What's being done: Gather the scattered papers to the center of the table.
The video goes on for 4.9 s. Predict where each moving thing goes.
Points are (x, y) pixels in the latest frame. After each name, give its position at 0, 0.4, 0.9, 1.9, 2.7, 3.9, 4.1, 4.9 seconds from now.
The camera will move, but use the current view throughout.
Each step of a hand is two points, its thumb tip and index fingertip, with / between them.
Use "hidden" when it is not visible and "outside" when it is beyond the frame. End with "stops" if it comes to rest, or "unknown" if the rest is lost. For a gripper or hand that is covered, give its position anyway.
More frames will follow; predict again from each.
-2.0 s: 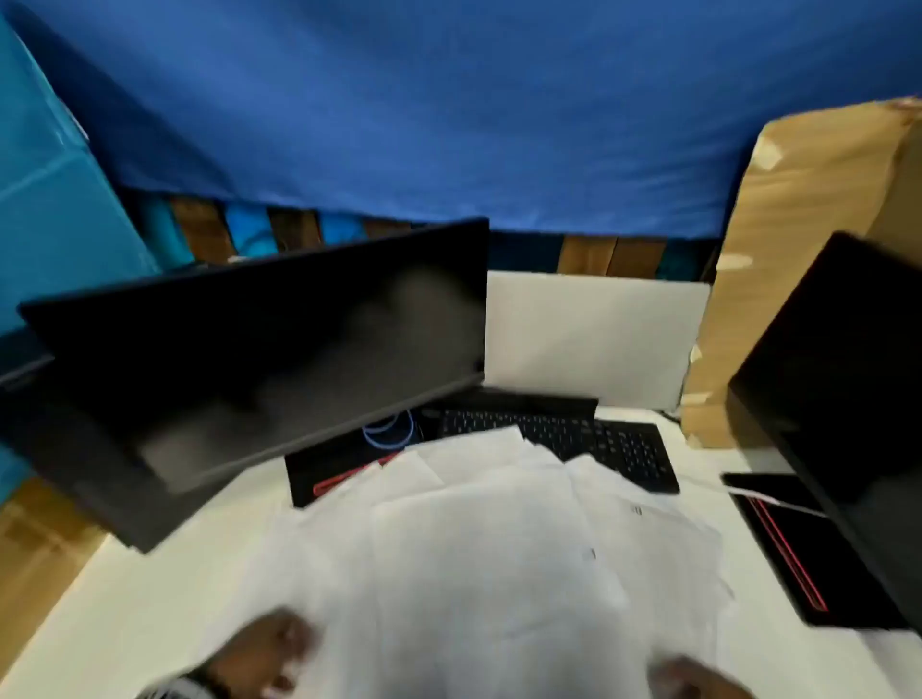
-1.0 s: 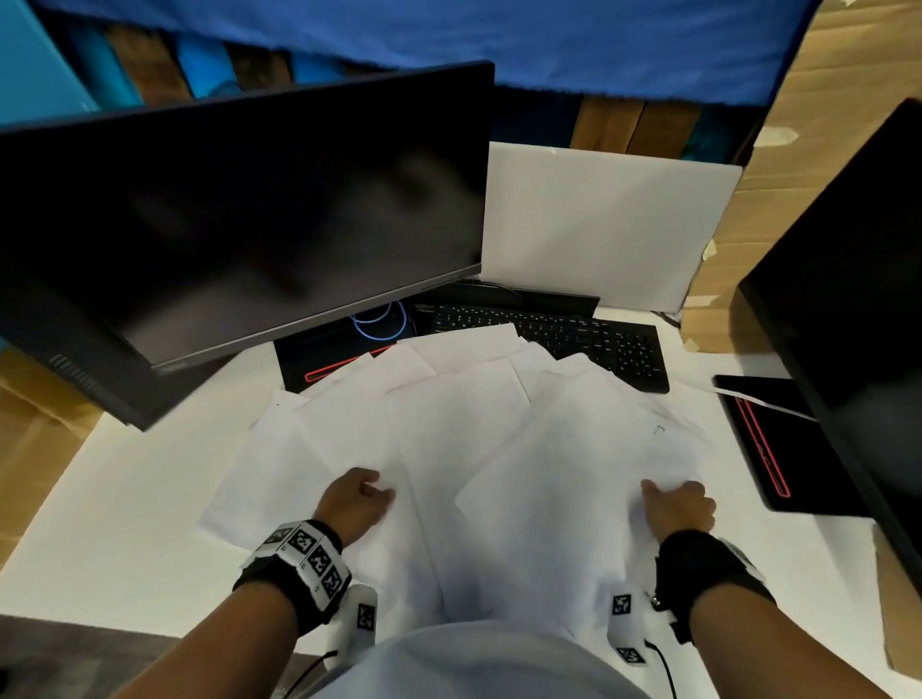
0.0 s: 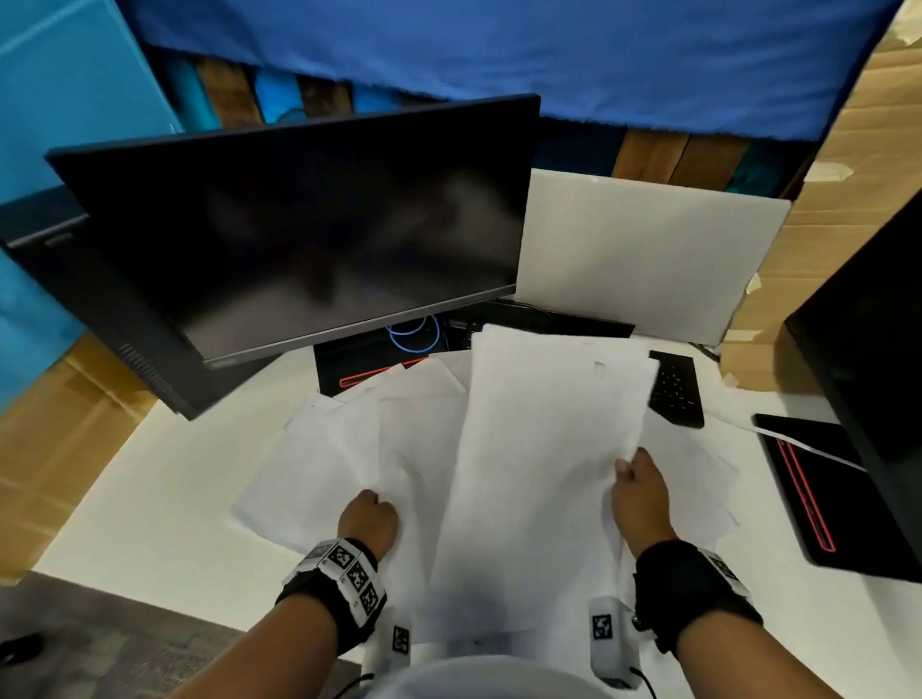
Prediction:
stack of white paper sheets: (519, 487) (479, 506) (459, 497) (389, 494) (394, 505) (489, 510) (491, 509) (479, 504)
left hand: (380, 508)/(385, 515) (377, 488)/(375, 486) (412, 487)/(384, 478) (289, 521)/(280, 528) (306, 516)/(301, 507) (409, 500)/(404, 480) (437, 493)/(427, 487) (397, 477)/(387, 470)
right hand: (625, 466)/(611, 456) (555, 490)/(555, 489) (551, 484)/(534, 467) (570, 485)/(577, 493) (467, 485)/(488, 453) (568, 501)/(579, 488) (552, 502)/(563, 470) (700, 522)/(708, 510)

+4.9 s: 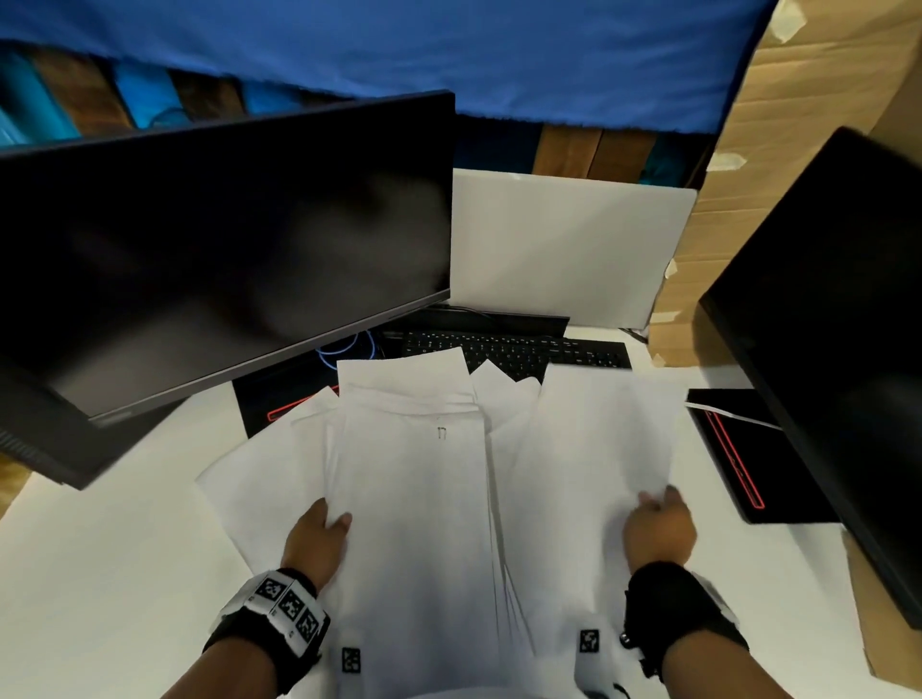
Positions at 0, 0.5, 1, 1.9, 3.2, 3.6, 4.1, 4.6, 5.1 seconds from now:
stack of white paper sheets: (439, 526) (437, 495) (421, 518) (436, 512) (431, 515) (459, 514) (457, 523) (476, 482) (452, 530)
left hand: (346, 514)/(334, 506) (336, 489)/(342, 504) (358, 540)/(347, 525) (354, 539)/(345, 515) (381, 521)/(337, 472) (371, 528)/(351, 497) (359, 547)/(354, 504) (361, 548)/(357, 478) (365, 514)/(374, 494)
right hand: (653, 507)/(658, 492) (528, 449)/(526, 426) (576, 515)/(640, 541) (715, 402)/(768, 342) (494, 482)/(510, 486) (542, 462)/(546, 450) (522, 483)/(525, 473) (567, 408)/(557, 391) (536, 495)/(536, 486)

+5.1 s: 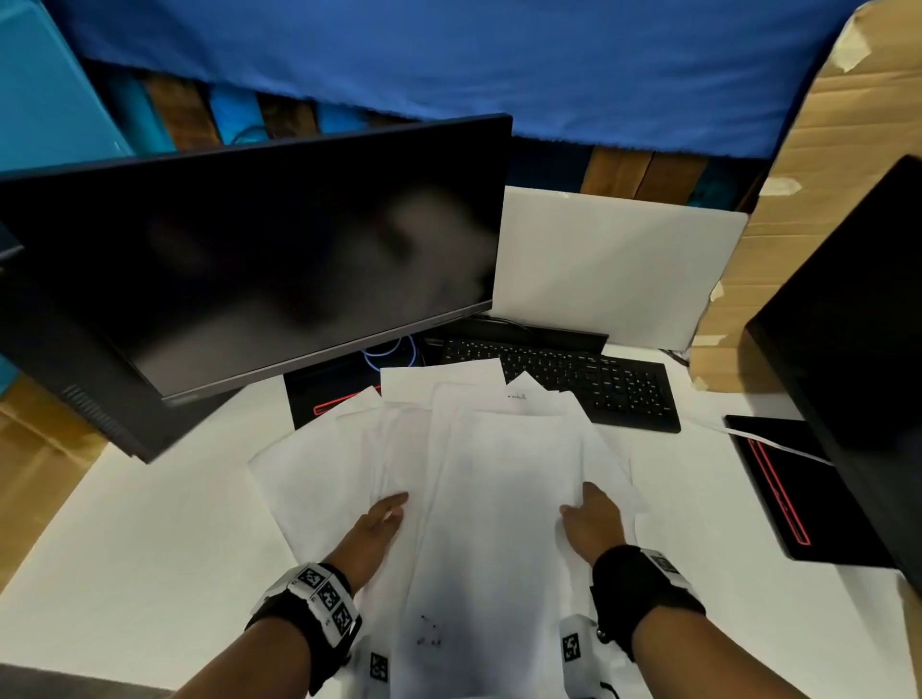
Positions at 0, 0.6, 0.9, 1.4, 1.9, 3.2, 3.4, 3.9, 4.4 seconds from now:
stack of white paper sheets: (483, 533) (464, 533) (472, 523) (485, 496) (467, 510) (484, 515) (485, 524) (451, 526) (455, 523)
left hand: (401, 509)/(409, 491) (403, 526)/(395, 512) (420, 517)/(399, 484) (385, 494)/(386, 486) (429, 504)/(414, 498) (388, 525)/(395, 514) (391, 505)/(383, 468) (382, 526)/(374, 515) (372, 525)/(361, 513)
right hand: (568, 507)/(568, 499) (591, 501)/(637, 527) (588, 498)/(589, 493) (769, 305)/(757, 290) (541, 458)/(539, 439) (608, 423)/(605, 407) (599, 481)/(605, 466) (553, 469)/(566, 460) (575, 517)/(573, 502)

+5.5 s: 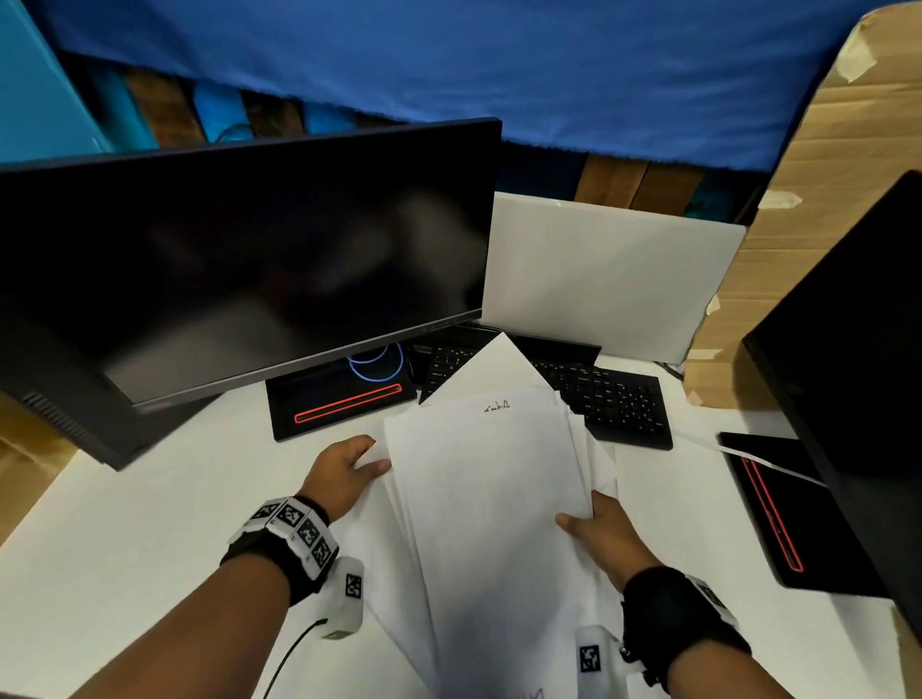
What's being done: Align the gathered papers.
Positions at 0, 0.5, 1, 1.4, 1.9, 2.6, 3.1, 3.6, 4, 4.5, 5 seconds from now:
stack of white paper sheets: (490, 533) (500, 538) (469, 553) (481, 552) (512, 563) (494, 552) (499, 563) (481, 567) (492, 560) (491, 572) (499, 575)
left hand: (389, 461)/(390, 458) (371, 502)/(352, 518) (399, 498)/(388, 489) (387, 401)/(398, 412) (339, 324)/(347, 340) (378, 353)/(409, 339) (433, 523)/(456, 451) (434, 517)/(417, 504) (391, 501)/(398, 477) (422, 524)/(429, 508) (438, 554)/(440, 556)
right hand: (557, 516)/(556, 499) (579, 519)/(574, 499) (542, 534)/(533, 509) (549, 526)/(536, 504) (581, 545)/(588, 524) (564, 563)/(573, 522) (560, 540)/(559, 541) (527, 652)/(552, 511) (567, 582)/(558, 544) (569, 557)/(565, 553) (538, 554)/(558, 548)

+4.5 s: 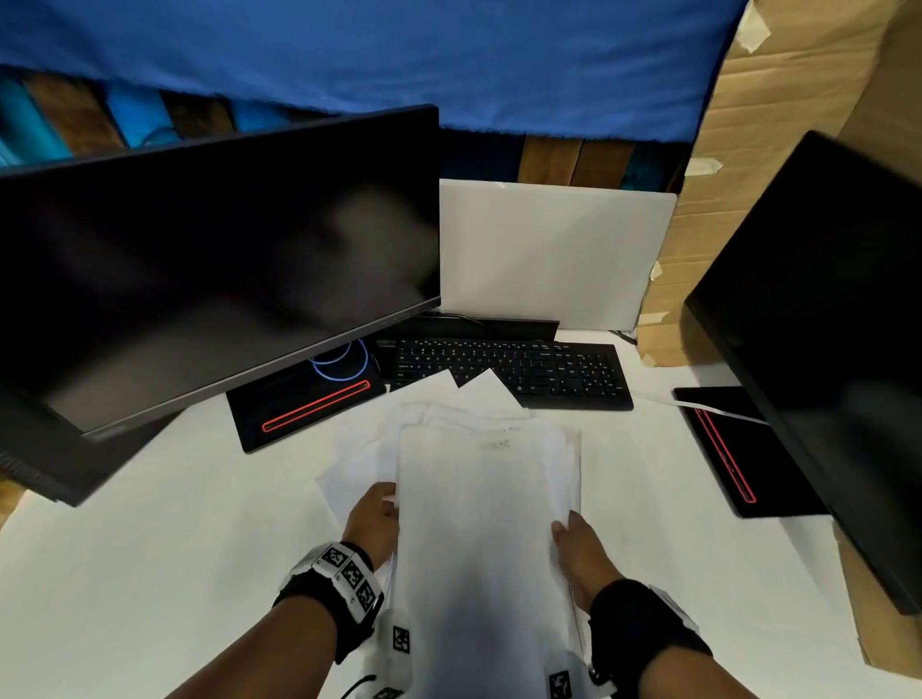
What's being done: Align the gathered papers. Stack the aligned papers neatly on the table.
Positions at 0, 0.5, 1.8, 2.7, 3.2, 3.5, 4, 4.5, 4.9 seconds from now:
stack of white paper sheets: (478, 548) (486, 549) (439, 528) (459, 517) (491, 507) (463, 531) (476, 516) (467, 394) (460, 405)
left hand: (406, 512)/(411, 495) (425, 538)/(427, 540) (378, 511)/(374, 535) (373, 517)/(366, 508) (392, 542)/(387, 535) (387, 503)/(359, 504) (403, 510)/(406, 477) (377, 423)/(375, 395) (374, 412)/(362, 364)
right hand: (550, 522)/(545, 520) (520, 523)/(538, 515) (509, 500)/(507, 476) (615, 519)/(606, 490) (614, 429)/(609, 424) (543, 511)/(561, 507) (531, 503)/(542, 494) (548, 419)/(558, 380) (558, 404)/(550, 392)

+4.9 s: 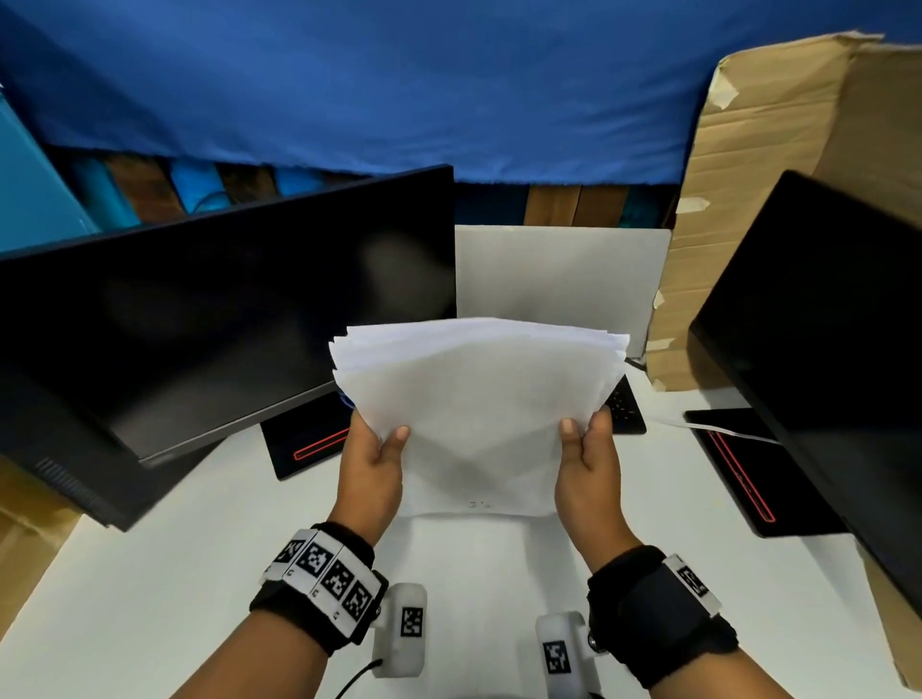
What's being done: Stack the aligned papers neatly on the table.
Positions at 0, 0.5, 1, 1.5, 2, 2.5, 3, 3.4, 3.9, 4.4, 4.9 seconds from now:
stack of white paper sheets: (480, 421) (484, 414) (475, 441) (476, 442) (476, 448) (485, 421) (482, 436) (486, 436) (488, 447) (487, 441) (487, 439)
left hand: (403, 430)/(391, 387) (429, 412)/(416, 387) (424, 404)/(362, 343) (422, 404)/(395, 357) (408, 420)/(402, 379) (411, 395)/(404, 359) (421, 397)/(409, 355) (426, 411)/(396, 365) (419, 421)/(414, 380) (413, 415)/(415, 378) (409, 414)/(411, 375)
right hand: (569, 418)/(561, 406) (553, 420)/(559, 400) (528, 399)/(568, 349) (521, 415)/(552, 360) (563, 409)/(585, 366) (568, 392)/(577, 379) (546, 403)/(552, 366) (564, 392)/(568, 354) (588, 388)/(576, 382) (563, 401)/(565, 376) (566, 402)/(571, 375)

